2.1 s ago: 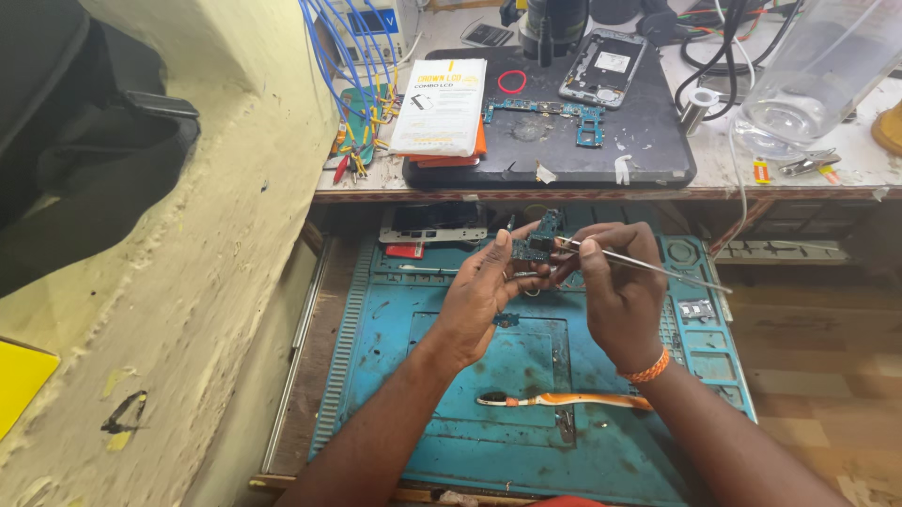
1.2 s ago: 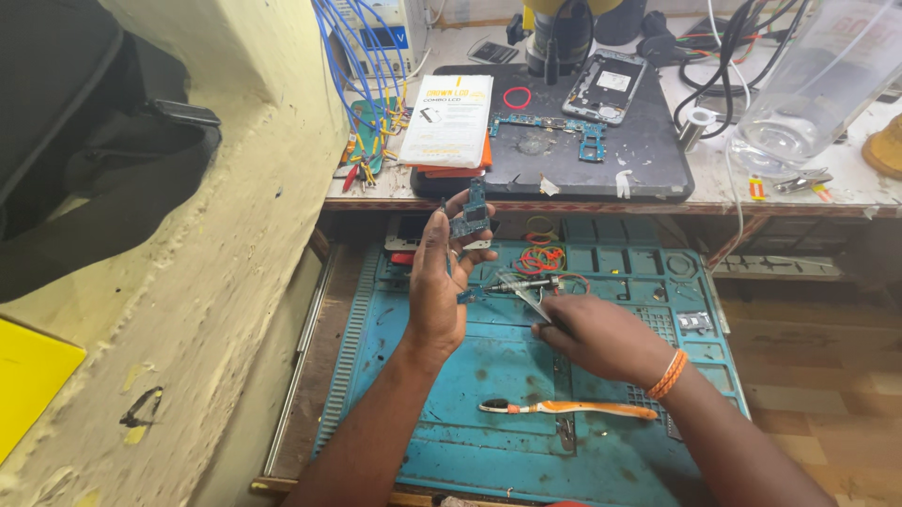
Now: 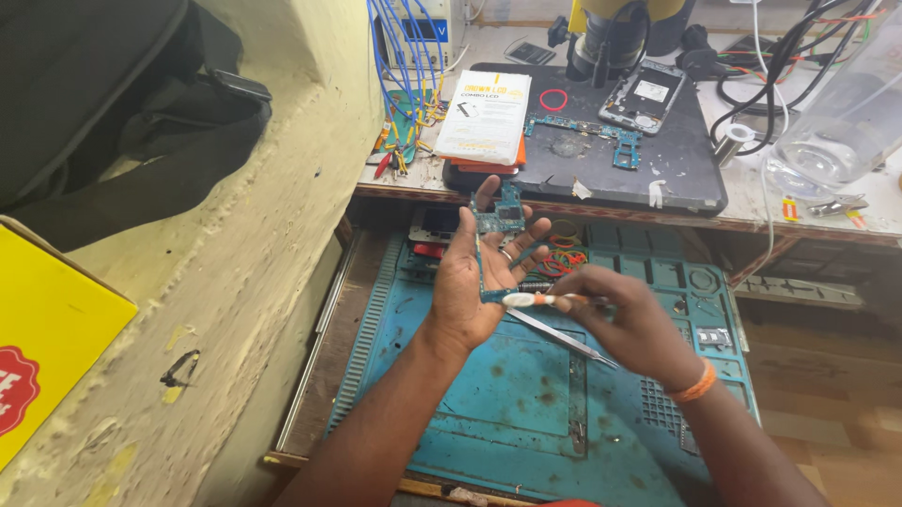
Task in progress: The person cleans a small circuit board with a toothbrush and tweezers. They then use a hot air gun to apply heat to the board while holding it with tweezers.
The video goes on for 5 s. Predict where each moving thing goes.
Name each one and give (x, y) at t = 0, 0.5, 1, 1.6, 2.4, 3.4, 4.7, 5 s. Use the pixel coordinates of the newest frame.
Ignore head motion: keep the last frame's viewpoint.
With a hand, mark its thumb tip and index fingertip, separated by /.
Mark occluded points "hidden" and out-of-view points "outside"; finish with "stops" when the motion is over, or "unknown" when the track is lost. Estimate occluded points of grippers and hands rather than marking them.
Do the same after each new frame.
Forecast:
small teal circuit board: (496, 225) (497, 226) (505, 226) (514, 234) (505, 231) (508, 234) (577, 281) (572, 277)
orange and white toothbrush: (585, 303) (584, 293) (586, 299) (571, 303) (589, 292) (574, 303) (601, 323) (599, 316)
left hand: (459, 209)/(491, 180) (463, 215)/(496, 182) (469, 215)/(505, 184) (481, 215)/(524, 189) (471, 216)/(510, 185) (475, 218)/(512, 188) (556, 260)/(602, 251) (543, 252)/(586, 240)
right hand: (559, 307)/(556, 298) (558, 298)/(561, 291) (558, 305)/(560, 298) (541, 317)/(544, 306) (565, 297)/(566, 289) (551, 312)/(558, 307) (578, 332)/(568, 329) (584, 323)/(577, 317)

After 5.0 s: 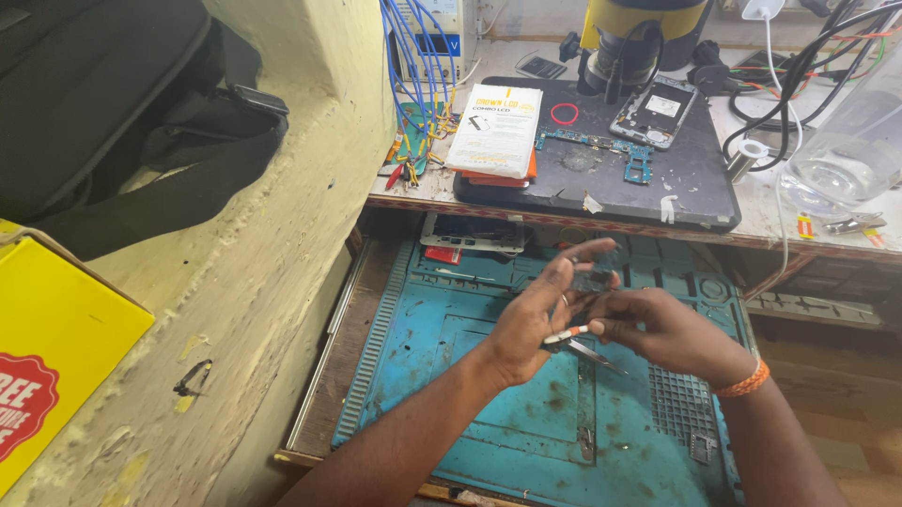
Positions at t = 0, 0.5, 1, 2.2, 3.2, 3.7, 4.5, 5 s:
small teal circuit board: (586, 286) (553, 262) (560, 263) (566, 258) (557, 270) (543, 272) stops
orange and white toothbrush: (613, 325) (640, 274) (646, 263) (639, 277) (636, 291) (643, 295) (667, 279) (660, 289)
left hand: (558, 260)/(601, 249) (532, 237)/(582, 244) (537, 240)/(585, 242) (538, 241)/(589, 246) (546, 249)/(572, 238) (547, 254)/(557, 238) (563, 267)/(564, 242) (563, 274)/(564, 242)
right hand: (597, 332)/(591, 326) (620, 272)/(619, 266) (624, 262)/(624, 255) (599, 281)/(604, 271) (597, 284)/(597, 282) (594, 306)/(595, 297) (618, 285)/(623, 281) (612, 295)/(610, 291)

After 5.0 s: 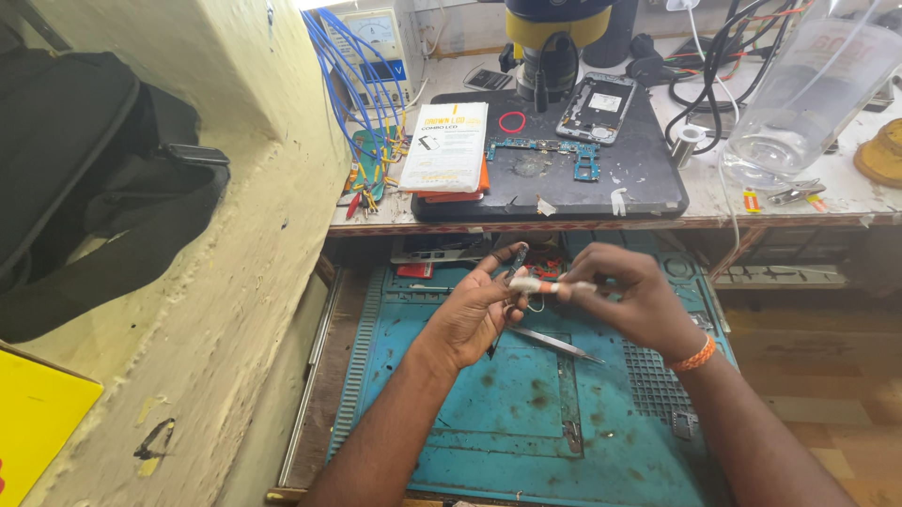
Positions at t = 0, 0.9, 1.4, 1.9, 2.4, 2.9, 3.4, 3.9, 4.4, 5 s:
small teal circuit board: (510, 276) (489, 259) (493, 261) (488, 261) (475, 258) (501, 267) (517, 270) (516, 282) (515, 293) (513, 296)
metal tweezers: (555, 344) (555, 344) (530, 333) (547, 268) (576, 254) (571, 287) (587, 275) (638, 254) (611, 297) (579, 318)
orange and white toothbrush: (589, 289) (567, 340) (557, 324) stops
left hand: (521, 279)/(522, 247) (492, 252)/(496, 227) (495, 254)/(498, 227) (495, 257)/(491, 217) (480, 250)/(481, 224) (512, 265)/(513, 239) (529, 265)/(520, 243) (513, 256)/(554, 250) (502, 243)/(560, 263) (502, 248)/(540, 289)
right hand: (568, 294)/(567, 290) (550, 334)/(557, 325) (540, 348)/(539, 324) (563, 277)/(565, 278) (575, 278)/(557, 250) (528, 309)/(537, 296) (542, 290)/(550, 288) (626, 248)/(590, 256) (568, 277)/(570, 258) (531, 317)/(533, 292)

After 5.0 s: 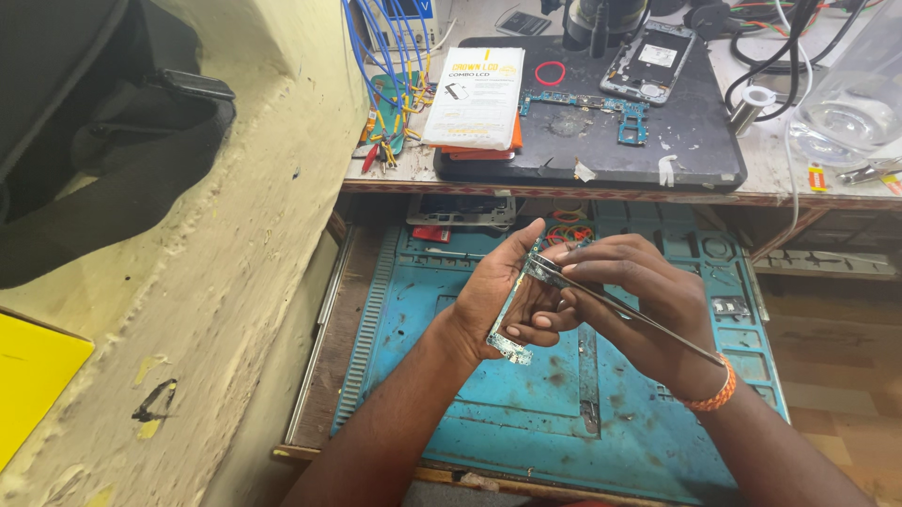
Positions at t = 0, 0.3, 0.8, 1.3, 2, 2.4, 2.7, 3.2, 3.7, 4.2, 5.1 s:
small teal circuit board: (541, 273) (540, 273) (541, 275) (539, 276) (539, 274) (542, 272) (553, 268) (553, 263) (552, 258) stops
metal tweezers: (629, 310) (629, 312) (636, 314) (632, 323) (626, 335) (636, 301) (655, 283) (659, 278) (675, 289) (644, 296) (640, 295)
left hand: (532, 219)/(574, 268) (533, 220)/(569, 281) (535, 221)/(575, 268) (537, 219)/(592, 256) (536, 220)/(601, 252) (523, 214)/(594, 251) (531, 221)/(589, 242) (522, 220)/(575, 220) (541, 231)/(560, 204) (568, 240)/(553, 198) (571, 242)/(551, 199)
right hand: (564, 300)/(570, 273) (564, 301)/(567, 275) (569, 299)/(569, 275) (567, 298)/(564, 276) (561, 308)/(559, 282) (576, 289)/(575, 269) (597, 270)/(592, 255) (601, 267)/(597, 247) (611, 244)/(599, 237) (581, 271)/(576, 259) (580, 270)/(576, 263)

